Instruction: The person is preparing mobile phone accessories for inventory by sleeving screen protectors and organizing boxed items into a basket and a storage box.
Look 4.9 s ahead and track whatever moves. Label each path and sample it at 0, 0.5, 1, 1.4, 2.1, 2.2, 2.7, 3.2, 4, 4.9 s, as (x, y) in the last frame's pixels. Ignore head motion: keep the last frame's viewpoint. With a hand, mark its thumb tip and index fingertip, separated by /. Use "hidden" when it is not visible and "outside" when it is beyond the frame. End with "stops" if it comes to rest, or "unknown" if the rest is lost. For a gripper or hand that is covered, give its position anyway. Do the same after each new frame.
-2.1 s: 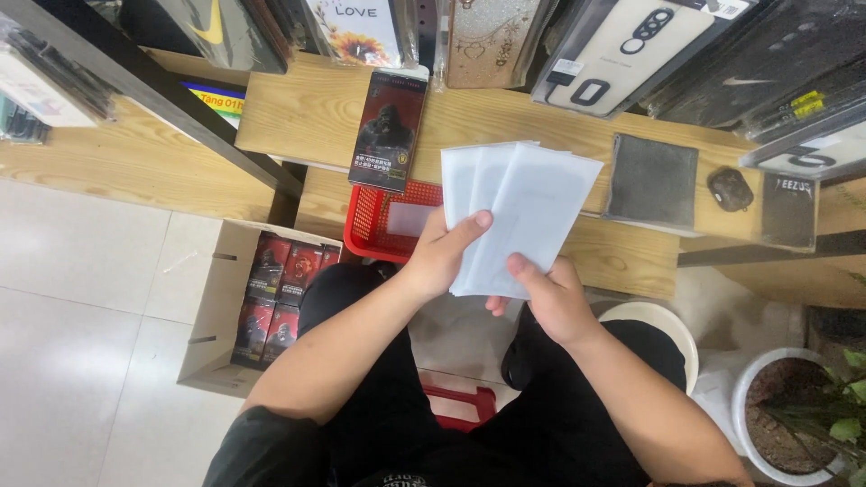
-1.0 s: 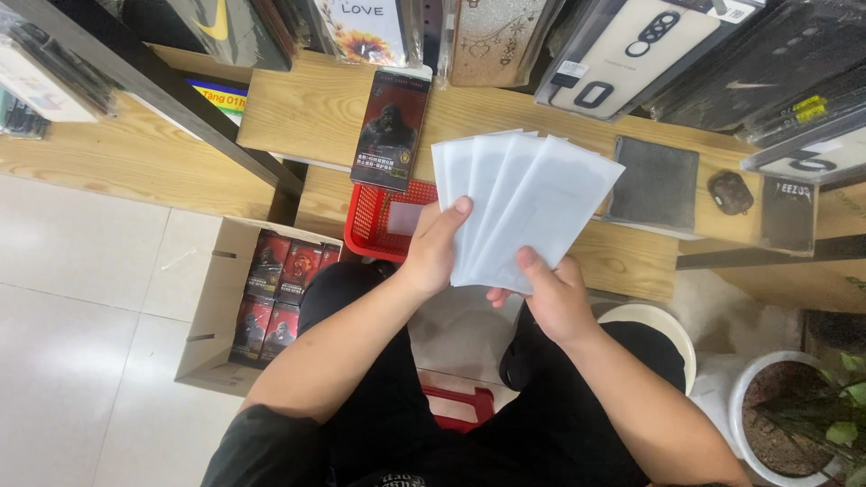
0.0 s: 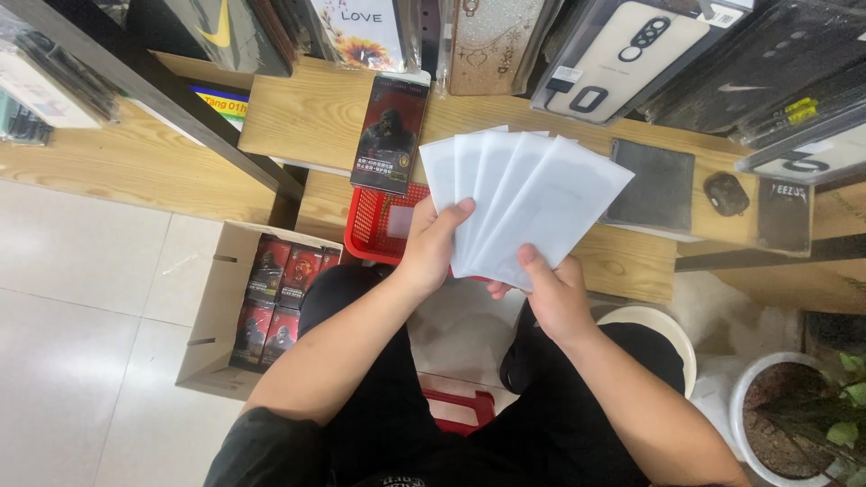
stack of white sleeved screen protectors: (518, 206) (518, 205) (521, 200) (516, 189) (524, 145) (526, 139) (520, 150) (520, 168) (562, 179) (605, 209)
red and black gorilla screen protector box: (390, 134) (390, 134) (390, 134) (390, 134) (390, 134) (390, 134) (390, 134) (390, 134) (493, 199) (508, 223)
left hand: (470, 200)/(477, 181) (490, 204)/(480, 175) (519, 217)/(456, 158) (514, 208)/(501, 172) (517, 159)/(509, 127) (517, 159)/(509, 127) (536, 172)/(493, 114) (502, 158)/(478, 108) (505, 264)/(486, 163) (477, 234)/(497, 186)
right hand: (523, 242)/(498, 264) (519, 244)/(495, 266) (512, 241)/(497, 261) (511, 211)/(525, 206) (509, 160)/(529, 143) (514, 159)/(534, 132) (517, 171)/(529, 151) (502, 190)/(512, 200) (541, 193)/(536, 180) (563, 219)/(578, 197)

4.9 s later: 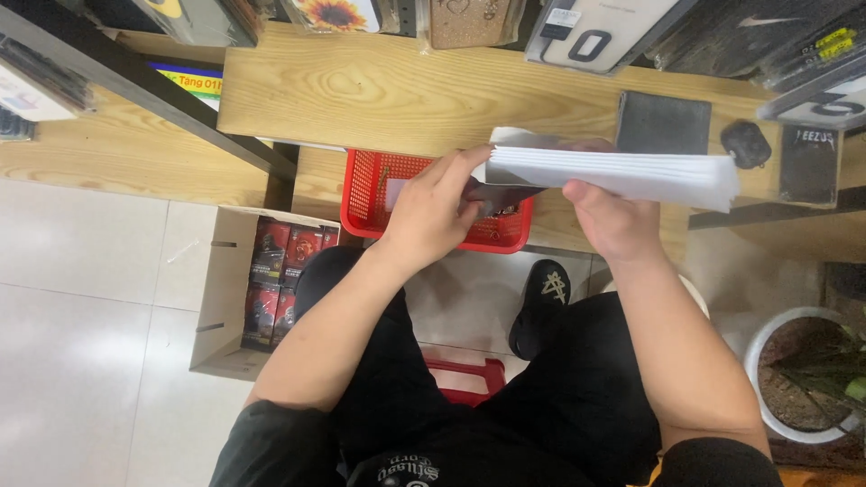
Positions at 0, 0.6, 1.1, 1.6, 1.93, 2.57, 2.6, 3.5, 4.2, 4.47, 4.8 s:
stack of white sleeved screen protectors: (609, 173) (588, 169) (522, 181) hidden hidden hidden hidden hidden hidden hidden hidden
red and black gorilla screen protector box: (503, 193) (506, 206) (515, 204) (499, 231) (499, 244) (495, 263) (495, 263) (529, 204) (498, 197) (456, 209) (468, 243)
left hand: (472, 206)/(490, 153) (487, 213)/(504, 168) (491, 213)/(492, 151) (495, 209)/(474, 156) (493, 208)/(458, 154) (482, 205)/(497, 197) (481, 206)/(497, 199) (539, 253)/(509, 155) (525, 247)/(495, 143) (435, 186)/(445, 112) (450, 194)/(502, 147)
right hand: (563, 187)/(579, 161) (530, 194)/(567, 145) (548, 183)/(557, 164) (543, 190)/(557, 164) (539, 194)/(569, 160) (533, 205)/(525, 199) (533, 205)/(524, 200) (545, 174)/(576, 160) (501, 250)/(524, 219) (467, 322)/(448, 238) (461, 286)/(447, 215)

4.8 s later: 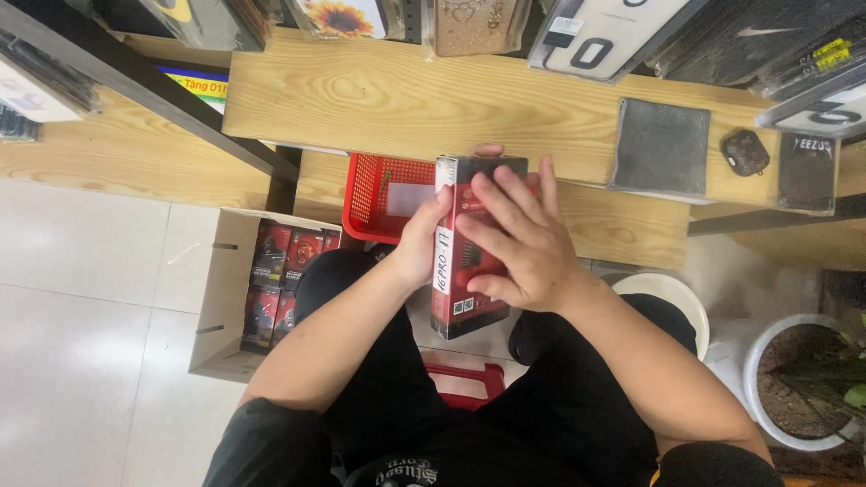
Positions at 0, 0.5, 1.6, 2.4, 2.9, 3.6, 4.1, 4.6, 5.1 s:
red and black gorilla screen protector box: (474, 246) (473, 235) (485, 171) (196, 290) (260, 264) (261, 259) (261, 255) (297, 275) (291, 266)
left hand: (456, 197)/(507, 153) (448, 153)/(497, 143) (441, 147)/(491, 167) (206, 318)/(175, 289) (262, 276)/(254, 270) (279, 281)/(253, 266) (276, 279)/(254, 265) (313, 302)/(299, 289) (309, 287)/(281, 274)
right hand: (466, 289)/(452, 218) (484, 250)/(491, 177) (447, 290)/(443, 233) (573, 253)/(567, 236) (544, 280)/(540, 271) (531, 288)/(525, 273) (530, 289)/(526, 273) (525, 293)/(519, 276) (526, 295)/(522, 278)

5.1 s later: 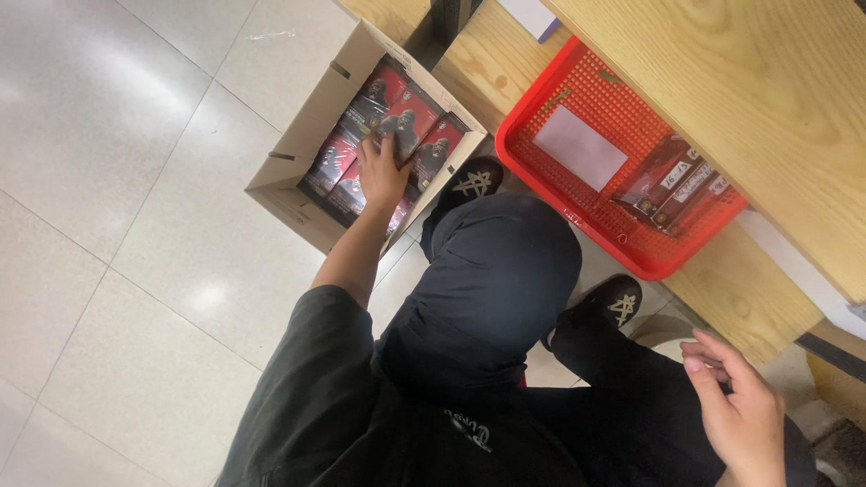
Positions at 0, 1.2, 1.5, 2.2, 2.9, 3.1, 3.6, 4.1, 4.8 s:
red and black gorilla screen protector box: (655, 173) (655, 173) (655, 173) (655, 173) (655, 173) (655, 173) (674, 182) (657, 239) outside
left hand: (410, 167)/(389, 135) (378, 177)/(354, 162) (384, 199)/(375, 171) (530, 267)/(521, 228) (596, 328)/(599, 293) (592, 329)/(594, 297) (594, 332)/(597, 298) (608, 344)/(614, 306) outside
right hand: (693, 361)/(694, 335) (690, 362)/(693, 330) (684, 361)/(688, 326) (702, 368)/(702, 332) (621, 234)/(651, 202) (616, 216)/(639, 195) (630, 208)/(636, 191) (681, 241)/(677, 228) outside

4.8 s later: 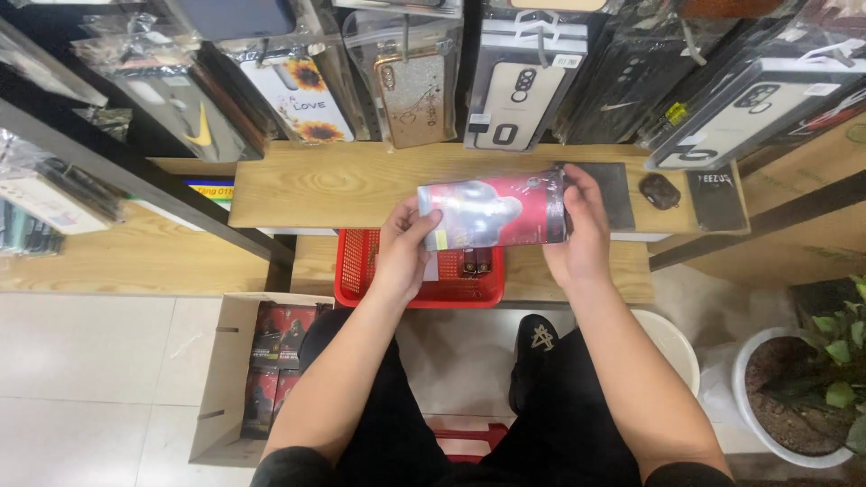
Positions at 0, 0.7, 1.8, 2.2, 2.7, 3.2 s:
red and black gorilla screen protector box: (491, 211) (474, 250) (402, 244) (391, 237) (400, 238) (422, 248)
gray cleaning cloth: (612, 193) (612, 193) (612, 193) (589, 189) (565, 197) (497, 236)
left hand: (439, 211)/(434, 194) (497, 293)/(453, 216) (366, 218)/(412, 203) (354, 215)/(396, 197) (362, 216)/(402, 205) (392, 220)/(430, 213)
right hand: (568, 188)/(567, 170) (477, 272)/(489, 258) (439, 319)/(430, 275) (550, 247)/(576, 187) (533, 220)/(536, 205) (523, 238)/(524, 249)

